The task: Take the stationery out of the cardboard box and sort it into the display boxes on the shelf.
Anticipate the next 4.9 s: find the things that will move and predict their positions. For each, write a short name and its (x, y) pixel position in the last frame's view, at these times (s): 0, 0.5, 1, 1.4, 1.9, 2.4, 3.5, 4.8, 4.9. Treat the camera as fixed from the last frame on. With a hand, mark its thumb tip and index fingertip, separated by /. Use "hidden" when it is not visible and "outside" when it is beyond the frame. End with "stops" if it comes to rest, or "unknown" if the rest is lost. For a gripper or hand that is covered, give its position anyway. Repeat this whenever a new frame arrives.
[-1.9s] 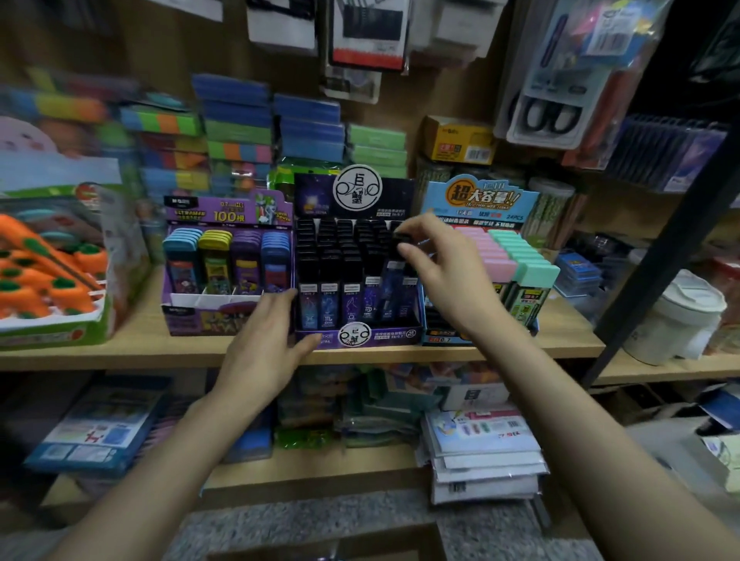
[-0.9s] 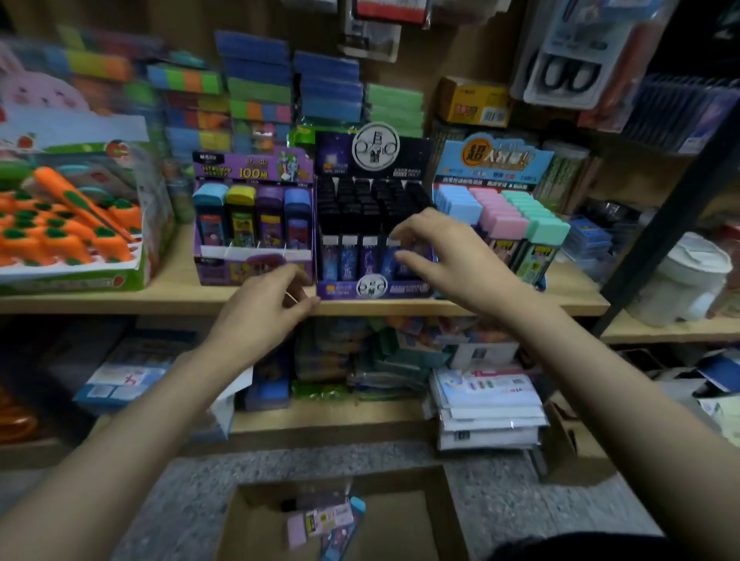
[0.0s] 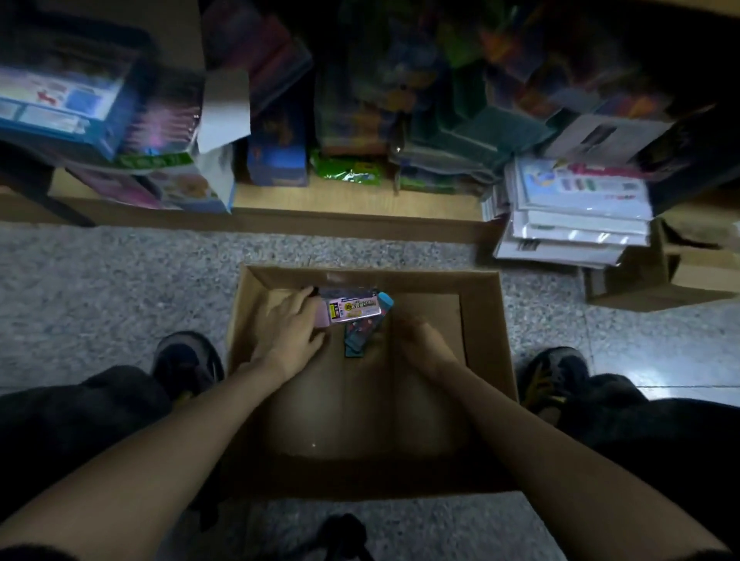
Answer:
pink pencil lead case: (347, 309) (350, 308) (308, 328) (311, 330) (328, 344) (349, 313) hidden hidden hidden
purple lead tube with black cap: (345, 291) (348, 287) (319, 300) (294, 312) (323, 329) (361, 346) hidden hidden hidden
teal pencil lead case: (369, 320) (373, 313) (361, 318) (352, 312) (370, 340) (392, 349) hidden outside outside
teal pencil lead case: hidden hidden (351, 317) (351, 319) (352, 321) (360, 317) outside hidden hidden
left hand: (325, 328)/(319, 291) (337, 324)/(327, 293) (320, 355)/(285, 336) (320, 353)/(291, 346) (329, 343)/(331, 345) (366, 325)/(358, 321) unknown
right hand: (398, 336)/(391, 324) (352, 325)/(386, 324) (356, 336)/(374, 328) (348, 333)/(373, 327) (362, 354)/(376, 338) (373, 356)/(377, 339) unknown

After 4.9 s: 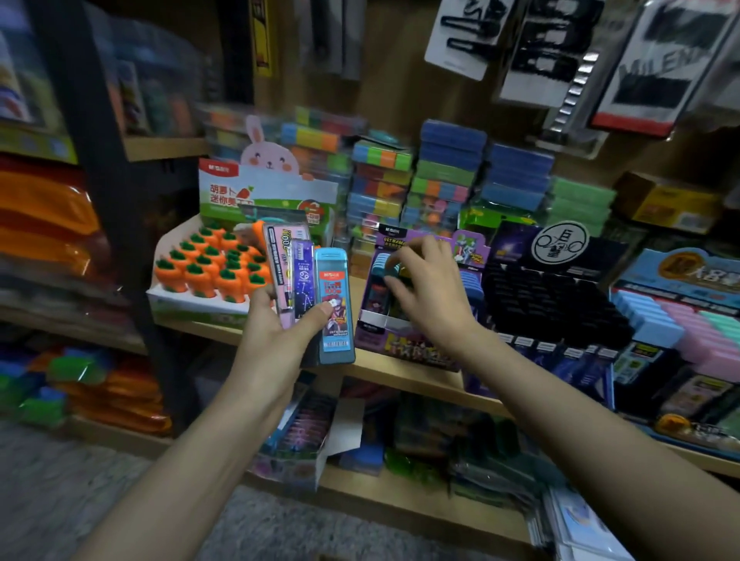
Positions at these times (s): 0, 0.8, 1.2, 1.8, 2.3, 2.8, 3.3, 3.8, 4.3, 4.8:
pink pencil lead case: (281, 274) (280, 270) (288, 276) (405, 327) (466, 314) (501, 326) (480, 334) (499, 351) (561, 396) (633, 458)
purple lead tube with black cap: (303, 283) (298, 279) (304, 283) (428, 341) (513, 396) (630, 353) (617, 370) (606, 368) (620, 360) (620, 360)
teal pencil lead case: (334, 305) (387, 279) (376, 304) stops
left hand: (330, 299)/(306, 281) (322, 290)/(300, 270) (331, 295)/(310, 276) (434, 376)/(417, 346) (513, 360)/(481, 328) (532, 337)/(520, 328) (495, 341)/(501, 333) (514, 358)/(519, 349) (574, 421)/(565, 409) (659, 455)/(682, 427)
right hand: (388, 274)/(395, 261) (398, 253)/(411, 245) (382, 286)/(399, 273) (428, 311)/(446, 305) (539, 420)/(543, 401) (623, 359)/(634, 349) (600, 364)/(617, 360) (585, 368)/(588, 371) (616, 389)/(626, 381) (691, 448)/(675, 422)

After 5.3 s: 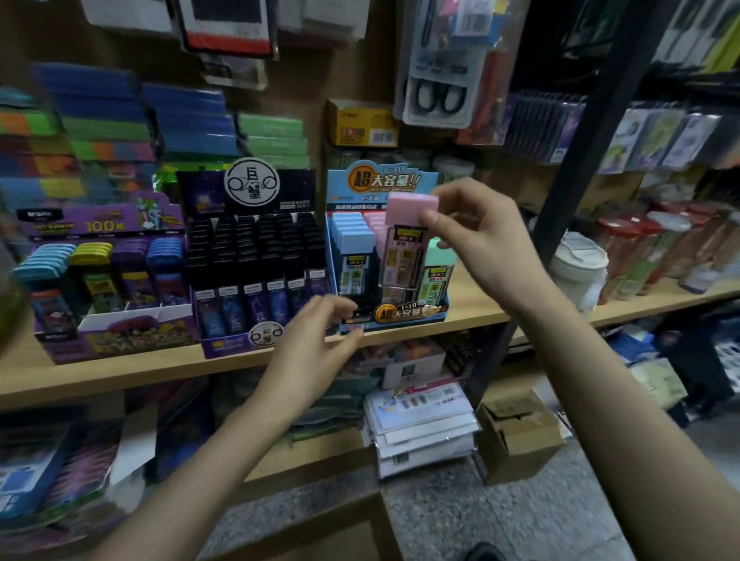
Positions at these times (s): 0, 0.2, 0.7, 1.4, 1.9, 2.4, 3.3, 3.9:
pink pencil lead case: (405, 246) (397, 263) (398, 278) stops
left hand: (362, 328)/(357, 305) (383, 324)/(382, 291) (375, 323)/(386, 302) (375, 265)/(352, 229) (371, 227)/(348, 211) (379, 214)/(363, 214) (200, 347)/(163, 323) (201, 345)/(177, 333)
right hand: (424, 214)/(421, 207) (414, 234)/(411, 227) (413, 256)/(408, 251) (437, 231)/(449, 213) (427, 227)/(423, 224) (400, 218)/(398, 216) (313, 348)/(320, 323) (295, 331)/(312, 326)

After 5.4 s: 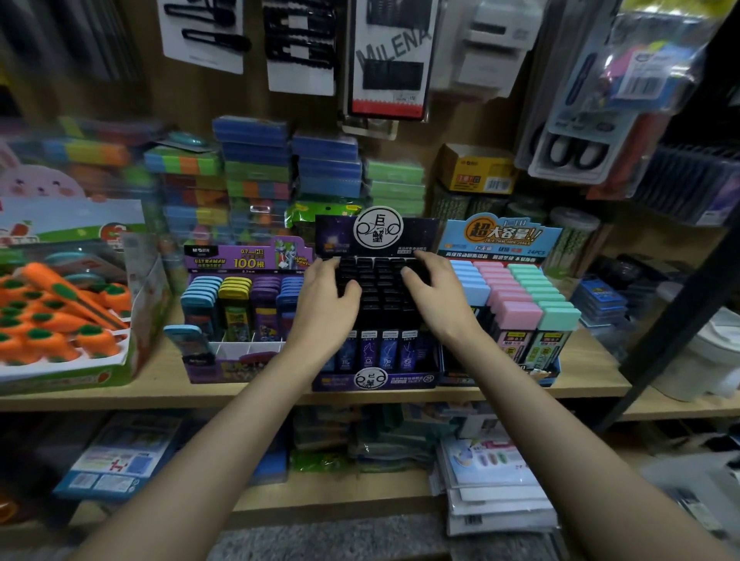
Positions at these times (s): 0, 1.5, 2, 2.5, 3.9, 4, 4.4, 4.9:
teal pencil lead case: (191, 345) (191, 345) (191, 345) (199, 327) (200, 330) (200, 330) (204, 329) (187, 335)
left hand: (352, 273)/(337, 250) (339, 263)/(346, 246) (173, 317)/(168, 291) (185, 312)/(193, 300) (197, 336)/(184, 313) (198, 336)/(185, 315) (190, 330)/(181, 322) (175, 312)/(168, 292)
right hand: (403, 266)/(414, 249) (364, 296)/(360, 268) (286, 291)/(291, 276) (298, 297)/(303, 289) (188, 304)/(202, 286) (187, 306)/(202, 286) (321, 297)/(326, 283) (321, 298)/(342, 284)

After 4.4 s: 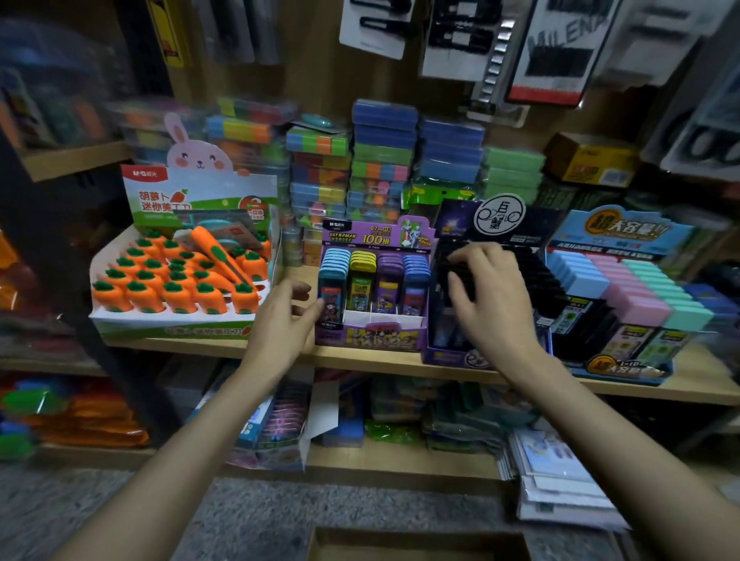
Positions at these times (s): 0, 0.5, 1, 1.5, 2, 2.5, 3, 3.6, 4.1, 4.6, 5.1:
teal pencil lead case: (331, 297) (331, 299) (329, 308) (329, 294) (331, 279) (330, 290) (330, 295) stops
left hand: (321, 296)/(309, 289) (326, 278)/(320, 260) (420, 315)/(428, 283) (304, 324)/(289, 288) (329, 329)/(310, 296) (332, 321)/(316, 301) (327, 315)/(312, 296) (349, 328)/(318, 302) (330, 320)/(278, 289) (492, 274)/(463, 250) (482, 279)/(464, 249)
right hand: (452, 275)/(454, 263) (448, 276)/(462, 265) (500, 290)/(503, 276) (316, 288)/(322, 275) (325, 242)/(331, 242) (328, 263)/(337, 258) (333, 265)/(330, 255) (523, 290)/(542, 272) (532, 282)/(550, 262) (534, 262)/(546, 251) (554, 283)/(556, 262)

